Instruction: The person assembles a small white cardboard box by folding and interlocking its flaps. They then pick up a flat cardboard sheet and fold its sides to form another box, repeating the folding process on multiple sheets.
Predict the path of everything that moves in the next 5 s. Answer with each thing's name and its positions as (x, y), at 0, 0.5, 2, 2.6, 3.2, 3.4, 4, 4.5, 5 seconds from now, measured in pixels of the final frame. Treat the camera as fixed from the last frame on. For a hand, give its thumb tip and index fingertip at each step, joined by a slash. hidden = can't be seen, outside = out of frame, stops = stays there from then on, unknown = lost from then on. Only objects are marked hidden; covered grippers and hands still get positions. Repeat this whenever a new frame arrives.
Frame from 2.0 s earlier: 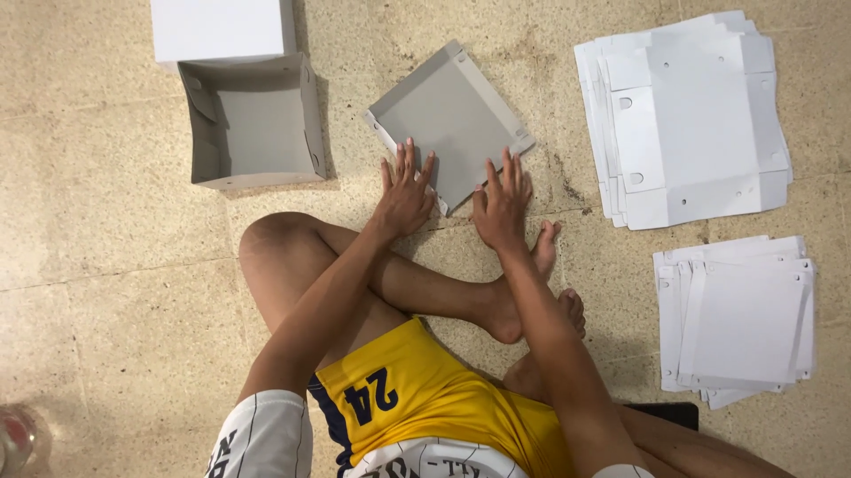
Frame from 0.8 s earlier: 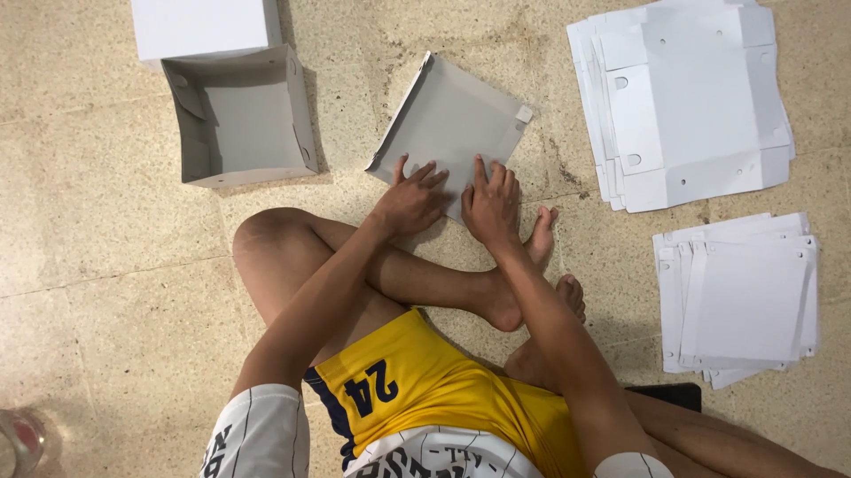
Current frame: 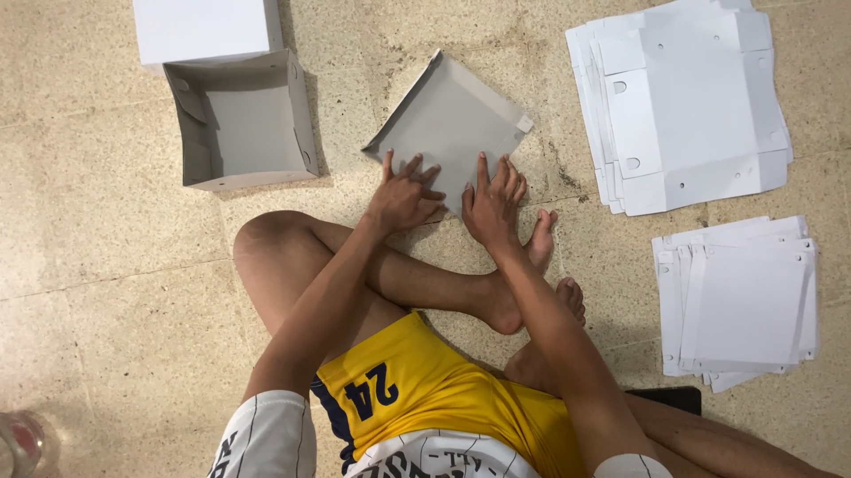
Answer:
left hand: (441, 206)/(442, 199) (433, 230)/(448, 196) (393, 182)/(401, 178) (392, 183)/(401, 170) (398, 194)/(403, 190) (399, 202)/(401, 197) (400, 192)/(404, 184) (400, 192)/(402, 180) (406, 203)/(413, 175)
right hand: (469, 187)/(482, 156) (472, 197)/(476, 179) (518, 182)/(512, 155) (516, 170)/(516, 168) (509, 179)/(500, 169) (509, 188)/(499, 163) (491, 178)/(488, 160) (492, 176)/(493, 169) (479, 184)/(484, 163)

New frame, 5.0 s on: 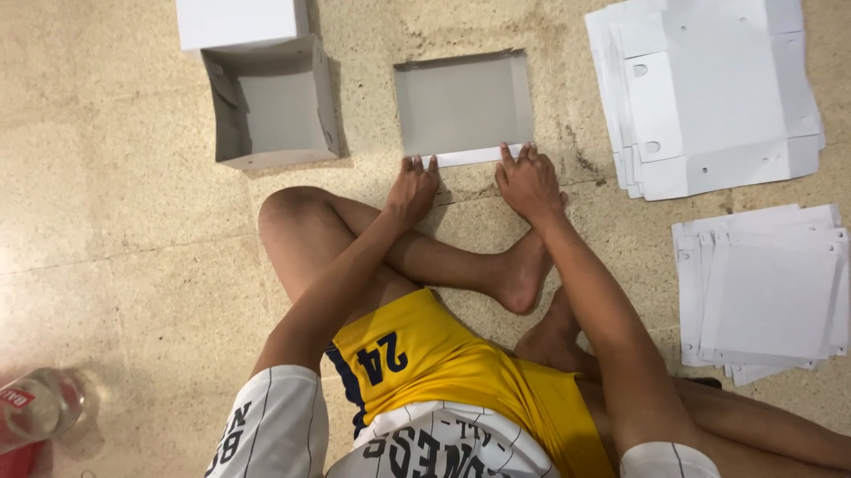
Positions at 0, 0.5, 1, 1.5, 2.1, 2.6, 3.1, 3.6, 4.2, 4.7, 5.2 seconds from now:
shallow white and grey cardboard box lid: (464, 109) (466, 109) (459, 103) (457, 102) (448, 113) (460, 116) (458, 123) (480, 123) (510, 132) (473, 144) (482, 154)
left hand: (426, 186)/(433, 158) (410, 168)/(410, 160) (404, 158)/(405, 140) (415, 163)/(414, 156) (417, 170)/(419, 162) (432, 176)/(433, 160) (419, 174)/(428, 173) (444, 182)/(444, 182) (525, 213)/(525, 205) (521, 216)/(522, 200) (535, 227)/(531, 204)
right hand: (497, 166)/(503, 146) (516, 165)/(539, 135) (507, 166)/(511, 135) (502, 168)/(512, 138) (548, 242)/(583, 223) (587, 207)/(607, 200) (632, 149)/(677, 150) (546, 193)/(523, 165) (579, 138)/(573, 102) (490, 199)/(515, 153) (503, 202)/(533, 182)

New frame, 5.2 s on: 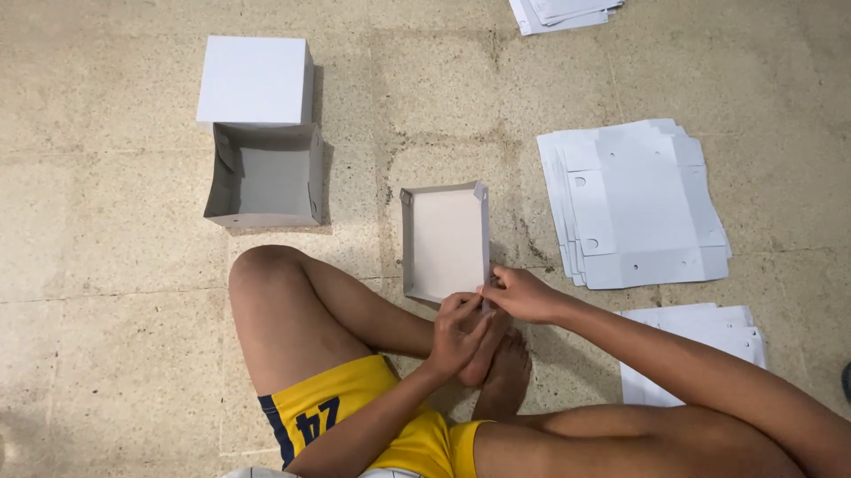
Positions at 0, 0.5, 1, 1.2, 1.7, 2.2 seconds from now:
left hand: (489, 311)/(485, 290) (490, 311)/(487, 292) (488, 303)/(485, 288) (484, 297)/(483, 283) stops
right hand: (459, 287)/(487, 271) (485, 291)/(491, 276) (482, 292)/(490, 267) (480, 286)/(489, 265) (482, 281)/(492, 270) (482, 278)/(489, 278)

